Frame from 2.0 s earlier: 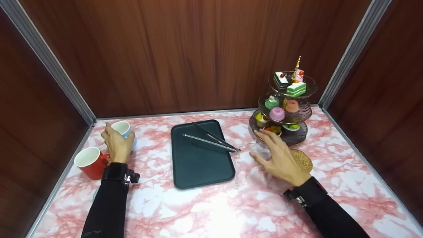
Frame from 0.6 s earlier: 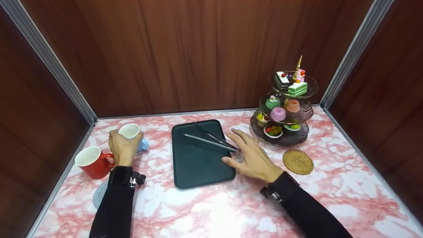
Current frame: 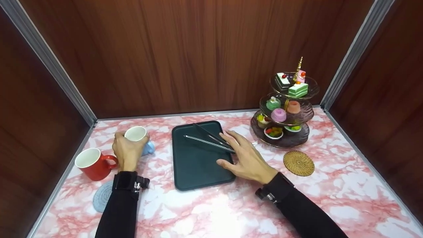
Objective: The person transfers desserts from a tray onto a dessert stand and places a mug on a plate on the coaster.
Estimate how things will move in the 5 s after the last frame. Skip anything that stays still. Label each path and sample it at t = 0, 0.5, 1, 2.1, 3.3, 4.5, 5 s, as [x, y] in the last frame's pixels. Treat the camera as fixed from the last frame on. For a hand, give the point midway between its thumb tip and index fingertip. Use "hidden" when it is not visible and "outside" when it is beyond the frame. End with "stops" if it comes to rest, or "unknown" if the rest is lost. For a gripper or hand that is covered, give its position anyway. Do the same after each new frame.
light blue mug: [139, 140] [145, 140] [154, 138] [177, 140] [191, 145] [206, 150] [212, 151]
left hand: [140, 132] [146, 131] [156, 129] [181, 132] [195, 139] [208, 145] [212, 147]
right hand: [225, 147] [220, 146] [213, 147] [201, 154] [203, 162] [222, 163] [230, 162]

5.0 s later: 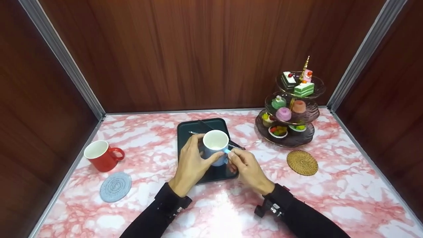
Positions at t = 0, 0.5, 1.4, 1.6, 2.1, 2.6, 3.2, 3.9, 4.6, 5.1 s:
light blue mug: [216, 147] [225, 149] [251, 143] [257, 144] [273, 142] [288, 144] [300, 147] [306, 151] stops
left hand: [216, 142] [221, 145] [203, 145] [196, 146] [187, 146] [173, 149] [159, 152] [144, 152] [134, 160] [134, 167]
right hand: [233, 158] [244, 157] [272, 152] [278, 152] [294, 150] [308, 151] [322, 154] [327, 156] [328, 158] [326, 153]

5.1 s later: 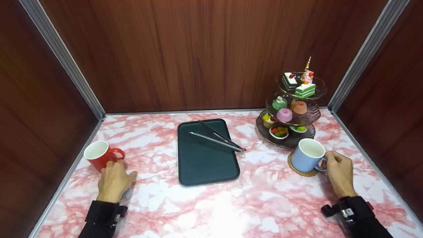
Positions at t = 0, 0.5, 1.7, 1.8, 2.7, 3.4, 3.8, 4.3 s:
round blue-grey woven coaster: [124, 192] [123, 192] [135, 182] [139, 182] [166, 190] [180, 199] [189, 204] [202, 206]
left hand: [134, 168] [133, 170] [143, 177] [146, 178] [172, 186] [183, 196] [190, 202] [203, 204]
right hand: [327, 154] [330, 145] [302, 144] [299, 146] [267, 157] [247, 166] [237, 174] [230, 186]

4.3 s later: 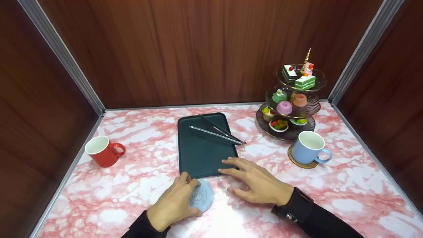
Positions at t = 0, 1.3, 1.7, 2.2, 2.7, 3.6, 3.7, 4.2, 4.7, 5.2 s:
round blue-grey woven coaster: [201, 196] [226, 189] [232, 187] [239, 186] [250, 179] [258, 168] [259, 166] [262, 161] [265, 154] [266, 153]
left hand: [204, 196] [227, 193] [233, 192] [240, 191] [245, 187] [238, 175] [237, 173] [229, 167] [215, 162] [199, 154]
right hand: [230, 178] [232, 192] [236, 189] [243, 188] [252, 184] [262, 174] [262, 173] [265, 166] [269, 160] [271, 159]

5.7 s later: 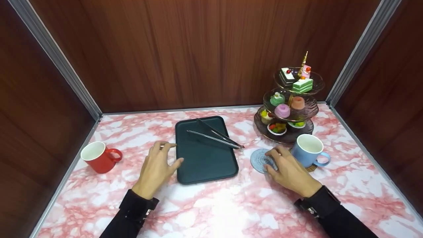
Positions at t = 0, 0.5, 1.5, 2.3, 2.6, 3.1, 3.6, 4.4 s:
red mug: [98, 157] [98, 157] [98, 157] [98, 157] [100, 155] [99, 156] [105, 154] [123, 148]
left hand: [182, 150] [167, 144] [132, 135] [113, 139] [110, 142] [103, 150] [108, 147] [126, 141]
right hand: [269, 158] [266, 155] [258, 153] [247, 150] [242, 149] [233, 148] [227, 147] [214, 146]

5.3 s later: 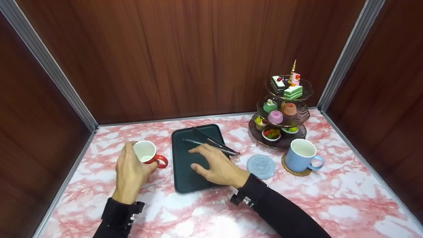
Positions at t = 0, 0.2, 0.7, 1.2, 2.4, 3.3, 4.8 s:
red mug: [147, 156] [152, 157] [167, 159] [178, 160] [198, 162] [218, 165] [252, 158]
left hand: [150, 151] [156, 151] [172, 154] [185, 156] [203, 158] [219, 161] [199, 160]
right hand: [195, 157] [191, 159] [188, 163] [195, 169] [212, 173] [235, 173] [270, 165]

